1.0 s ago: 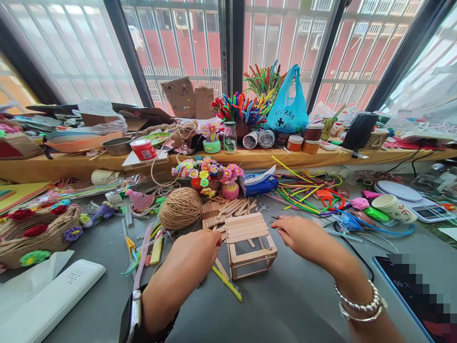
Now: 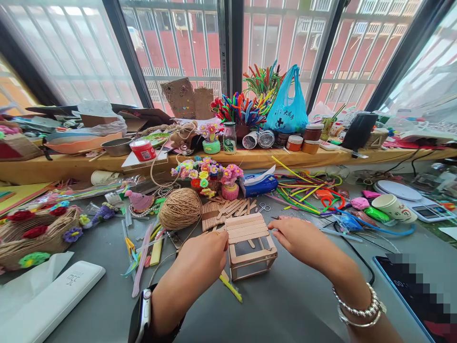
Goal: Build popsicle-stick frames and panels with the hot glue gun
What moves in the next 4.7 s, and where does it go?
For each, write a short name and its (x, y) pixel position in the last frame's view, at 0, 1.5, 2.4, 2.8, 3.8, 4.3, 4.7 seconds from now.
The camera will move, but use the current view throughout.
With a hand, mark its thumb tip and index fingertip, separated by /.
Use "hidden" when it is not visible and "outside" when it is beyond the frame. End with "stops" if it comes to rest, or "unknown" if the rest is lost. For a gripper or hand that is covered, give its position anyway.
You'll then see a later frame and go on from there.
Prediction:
left hand: (220, 249)/(224, 253) (222, 225)/(227, 216) (223, 222)/(228, 211) (229, 224)/(230, 212) (226, 223)/(224, 209) (222, 220)/(221, 209) (214, 212)/(217, 212)

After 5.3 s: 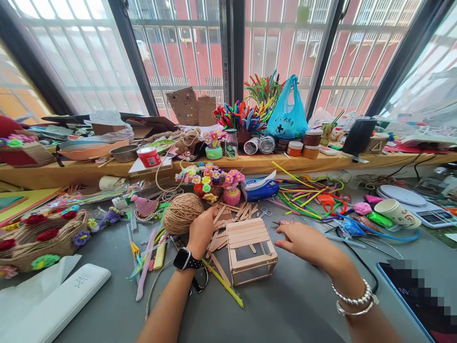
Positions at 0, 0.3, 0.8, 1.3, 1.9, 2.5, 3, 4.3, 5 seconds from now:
wooden popsicle stick: (218, 215) (221, 199) (259, 223) (261, 226) (255, 239) (252, 248) stops
left hand: (210, 216)/(215, 209) (216, 206)/(215, 201) (243, 219)/(248, 222) (249, 228)/(247, 242) (239, 241)/(233, 245) (233, 252)/(227, 257) (233, 253)/(228, 258) (237, 257)/(229, 264) (236, 247)/(223, 249)
right hand: (278, 242)/(277, 236) (282, 227)/(276, 222) (273, 227)/(270, 225) (275, 230)/(272, 229) (270, 232)/(281, 248) (266, 243)/(280, 259) (266, 243)/(280, 260) (265, 242)/(280, 255) (269, 238)/(284, 249)

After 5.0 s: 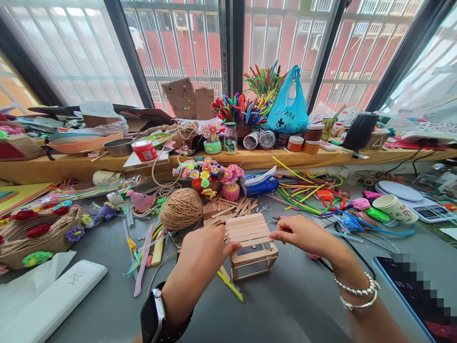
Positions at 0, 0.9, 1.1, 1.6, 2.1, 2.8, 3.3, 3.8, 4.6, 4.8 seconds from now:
left hand: (235, 242)/(222, 244) (227, 243)/(226, 251) (227, 245)/(229, 249) (226, 245)/(227, 251) (232, 245)/(226, 252) (231, 246)/(225, 250) (224, 235)/(219, 243) (213, 222)/(214, 220) stops
right hand: (269, 234)/(284, 244) (272, 219)/(278, 231) (272, 222)/(277, 236) (272, 225)/(277, 239) (276, 231)/(279, 246) (266, 238)/(277, 250) (273, 221)/(278, 236) (271, 219)/(268, 222) stops

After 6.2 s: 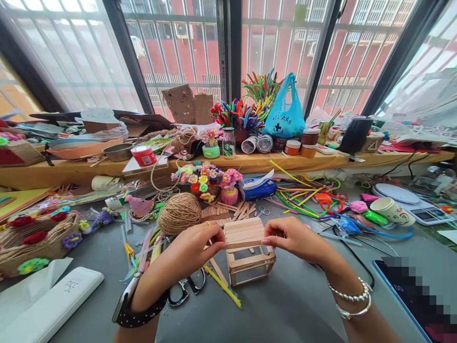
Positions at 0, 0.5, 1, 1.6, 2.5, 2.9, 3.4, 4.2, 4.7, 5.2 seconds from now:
wooden popsicle stick: hidden hidden hidden hidden hidden hidden hidden hidden (239, 210) (267, 200)
left hand: (223, 243)/(222, 248) (226, 249)/(225, 249) (228, 255)/(225, 257) (226, 257)/(226, 259) (227, 255)/(223, 260) (225, 252)/(219, 261) (222, 255)/(222, 266) (222, 257)/(223, 264) (223, 256)/(222, 264) (218, 243)/(215, 251)
right hand: (263, 240)/(268, 245) (267, 239)/(273, 246) (266, 244)/(274, 250) (265, 245)/(275, 250) (266, 247)/(277, 249) (268, 235)/(276, 244) (269, 220)/(270, 227) (251, 208)/(247, 206) (248, 213)/(246, 214) (277, 204)/(274, 206)

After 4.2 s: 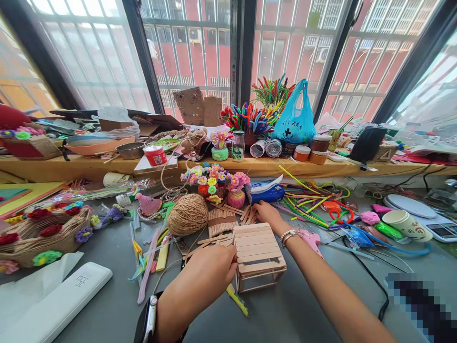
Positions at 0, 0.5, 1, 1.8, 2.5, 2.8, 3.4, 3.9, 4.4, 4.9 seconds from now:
wooden popsicle stick: hidden (246, 213) (277, 205) (257, 266) (260, 268) stops
left hand: (232, 261)/(231, 269) (232, 260)/(231, 269) (229, 247)/(225, 255) (232, 253)/(228, 261) (236, 259)/(230, 266) stops
right hand: (258, 212)/(254, 210) (255, 217)/(252, 218) (288, 210)/(284, 212) (272, 257)/(276, 259) (279, 260)/(283, 254) (279, 261)/(284, 253) (280, 261)/(285, 252) (277, 265)/(281, 259) (278, 258)/(283, 254) (282, 249)/(286, 254)

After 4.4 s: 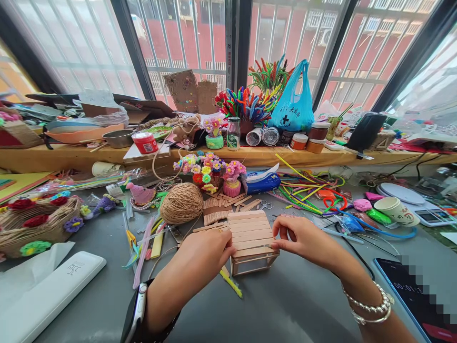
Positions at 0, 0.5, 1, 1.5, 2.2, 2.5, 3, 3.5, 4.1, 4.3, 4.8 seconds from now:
wooden popsicle stick: (253, 252) (254, 251) (254, 252) (254, 252) (254, 252) (254, 252) (254, 252) (254, 252) (255, 249) (255, 247) (254, 241)
left hand: (231, 246)/(225, 253) (230, 245)/(226, 252) (228, 244)/(224, 252) (228, 243)/(224, 250) (229, 245)/(224, 252) (229, 245)/(225, 252) (226, 218)/(227, 221) (232, 210)/(235, 206) (230, 214)/(234, 212) (231, 215)/(232, 213) (228, 213)/(228, 211)
right hand: (271, 244)/(275, 240) (275, 235)/(279, 240) (276, 234)/(280, 239) (276, 240)/(278, 240) (275, 236)/(279, 243) (274, 239)/(278, 244) (271, 253)/(266, 222) (271, 251)/(261, 213) (273, 239)/(263, 216) (272, 237)/(262, 217) (274, 229)/(264, 213)

